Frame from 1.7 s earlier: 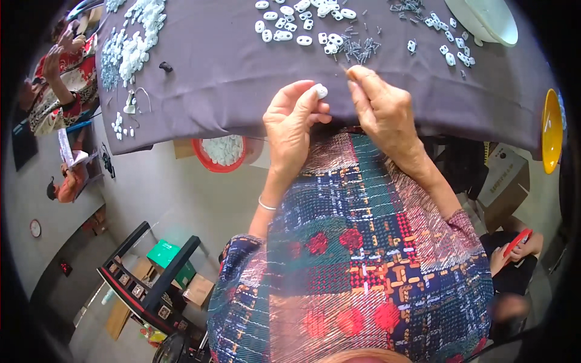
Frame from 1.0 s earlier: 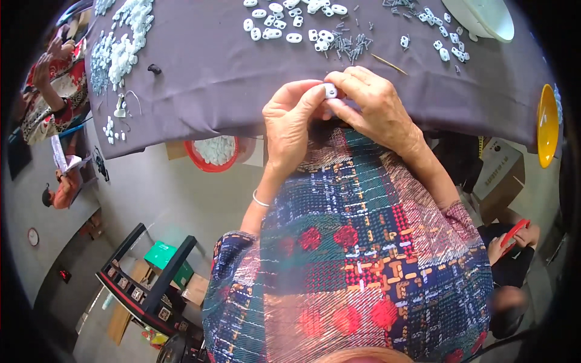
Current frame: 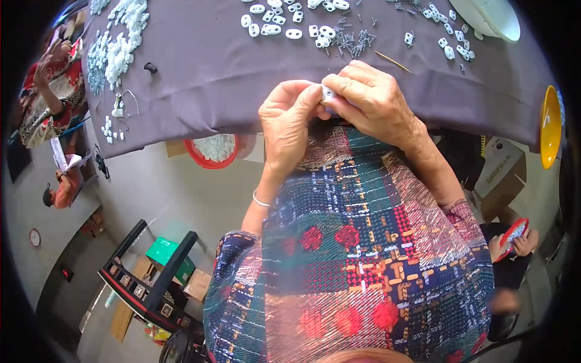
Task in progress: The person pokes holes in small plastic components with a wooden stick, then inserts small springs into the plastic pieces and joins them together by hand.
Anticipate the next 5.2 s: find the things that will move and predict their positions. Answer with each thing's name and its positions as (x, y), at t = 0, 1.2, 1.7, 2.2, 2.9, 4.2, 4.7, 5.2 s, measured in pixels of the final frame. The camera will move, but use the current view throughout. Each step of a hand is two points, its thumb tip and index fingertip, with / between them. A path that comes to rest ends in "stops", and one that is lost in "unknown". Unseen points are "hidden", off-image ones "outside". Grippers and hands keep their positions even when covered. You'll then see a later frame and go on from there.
white plastic cord lock: (327, 93) (328, 94) (332, 101) (333, 103) (331, 104) (331, 103) (333, 107) (334, 110)
left hand: (315, 89)/(315, 86) (313, 92)/(327, 94) (315, 97)/(328, 101) (318, 100)/(325, 104) (317, 100)/(323, 106) (315, 102)/(324, 107) (320, 105)/(325, 110) (322, 108)/(326, 112)
right hand: (335, 99)/(329, 81) (333, 101)/(329, 84) (337, 106)/(332, 89) (336, 108)/(331, 90) (334, 110)/(332, 91) (338, 115)/(327, 85) (335, 116)/(330, 96) (335, 118)/(331, 101)

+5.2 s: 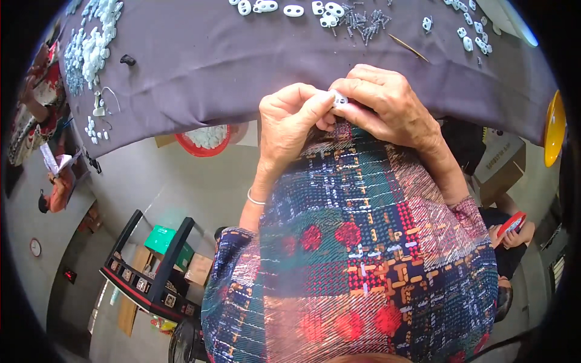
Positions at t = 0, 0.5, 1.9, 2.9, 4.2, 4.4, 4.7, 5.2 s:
white plastic cord lock: (340, 99) (338, 99) (336, 94) (331, 92) (333, 94) (332, 93) (331, 93) (320, 107)
left hand: (326, 96)/(330, 101) (325, 94)/(329, 99) (312, 86)/(328, 94) (320, 90)/(324, 91) (321, 94)/(323, 94) (320, 94)/(322, 93) (315, 95)/(322, 91) (301, 104)/(316, 103)
right hand: (341, 108)/(336, 89) (339, 107)/(336, 91) (339, 99)/(338, 84) (333, 98)/(330, 84) (336, 100)/(329, 74) (337, 102)/(328, 73) (336, 102)/(328, 80) (329, 113)/(318, 94)

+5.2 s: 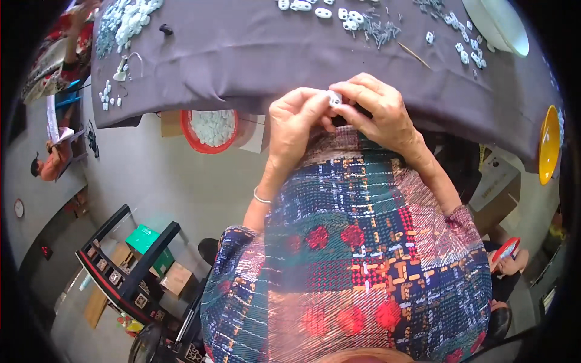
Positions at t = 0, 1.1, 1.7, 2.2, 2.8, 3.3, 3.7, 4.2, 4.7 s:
white plastic cord lock: (335, 99) (177, 109) hidden hidden hidden hidden hidden hidden hidden
white oval two-hole plastic shell: (323, 13) (323, 13) (323, 13) (323, 13) (323, 13) (323, 13) (323, 13) (272, 19) (297, 30)
left hand: (318, 93)/(331, 97) (174, 108)/(175, 107) (142, 141)/(136, 136) outside outside outside (241, 52)/(229, 48) (281, 24)/(274, 20) (304, 31)/(297, 26)
right hand: (341, 106)/(335, 85) (341, 90)/(334, 77) (334, 90)/(326, 78) (342, 54)/(337, 39) (319, 31)/(308, 21) (322, 33)/(312, 22) (320, 43)/(312, 34) (412, 56)/(411, 45) (404, 48)/(404, 41)

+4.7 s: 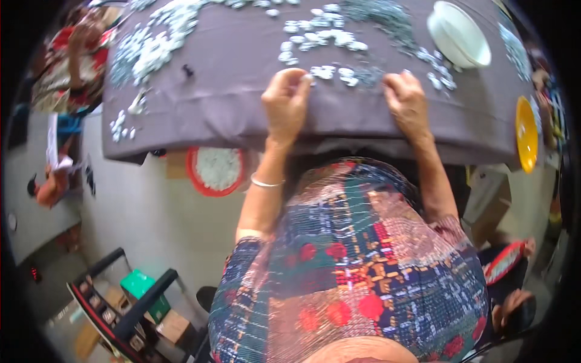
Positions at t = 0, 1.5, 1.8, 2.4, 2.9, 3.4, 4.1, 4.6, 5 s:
white oval two-hole plastic shell: (309, 77) (314, 80) (313, 80) (309, 80) (306, 80) (289, 80) stops
right hand: (390, 87)/(390, 82) (343, 67)/(345, 63) (348, 69)/(349, 64) (361, 72)/(358, 67) (353, 82)/(354, 76) (355, 91)/(354, 85) (360, 97)/(363, 92) unknown

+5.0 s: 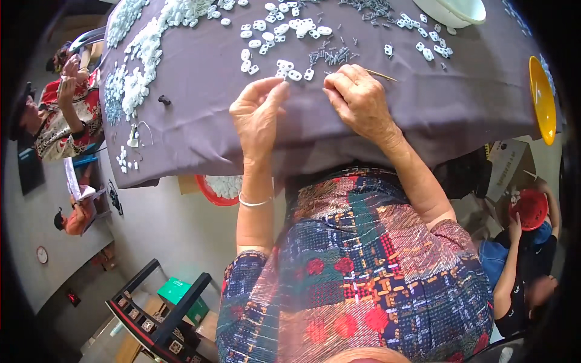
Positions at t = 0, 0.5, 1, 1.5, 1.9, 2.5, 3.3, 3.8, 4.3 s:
small white plastic insert: (282, 78) (283, 99) (300, 112) (323, 124) (354, 90) (351, 93) (335, 113) (333, 115) (336, 106)
small metal spring: hidden hidden hidden (325, 92) (325, 92) (321, 94) (328, 114) (329, 116) (330, 110)
left hand: (285, 85)/(282, 82) (278, 100)/(278, 94) (296, 110)/(295, 102) (319, 126)/(317, 116) (309, 100)/(304, 88) (317, 99)/(311, 94) (327, 119)/(320, 108) (326, 118)/(320, 106) (326, 114)/(324, 106)
right hand: (330, 89)/(333, 85) (330, 86)/(327, 79) (309, 115)/(307, 110) (332, 128)/(329, 126) (360, 94)/(359, 92) (355, 95)/(356, 94) (342, 113)/(343, 114) (340, 114)/(339, 115) (340, 104)/(338, 108)

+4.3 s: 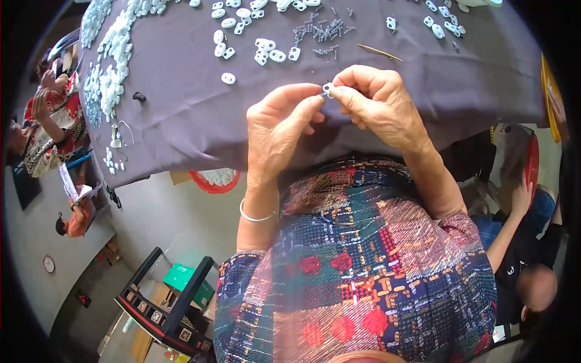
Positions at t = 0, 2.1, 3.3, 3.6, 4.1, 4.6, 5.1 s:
small white plastic insert: (329, 90) (326, 82) (327, 76) (326, 75) (326, 75) (319, 81) (311, 80)
small metal spring: (322, 94) (319, 85) (319, 80) (318, 79) (318, 79) (311, 86) (304, 85)
white oval two-hole plastic shell: (277, 56) (277, 56) (277, 56) (281, 51) (292, 86) stops
left hand: (317, 99)/(315, 89) (315, 89)/(318, 83) (282, 66)/(266, 66) (284, 55)/(272, 49) (288, 84)/(285, 78) (285, 90)/(288, 79) (285, 91)/(289, 81)
right hand: (334, 88)/(332, 91) (330, 81)/(331, 84) (331, 75)/(331, 80) (329, 75)/(330, 78) (329, 76)/(330, 78) (323, 80)/(325, 81) (316, 79)/(319, 82)

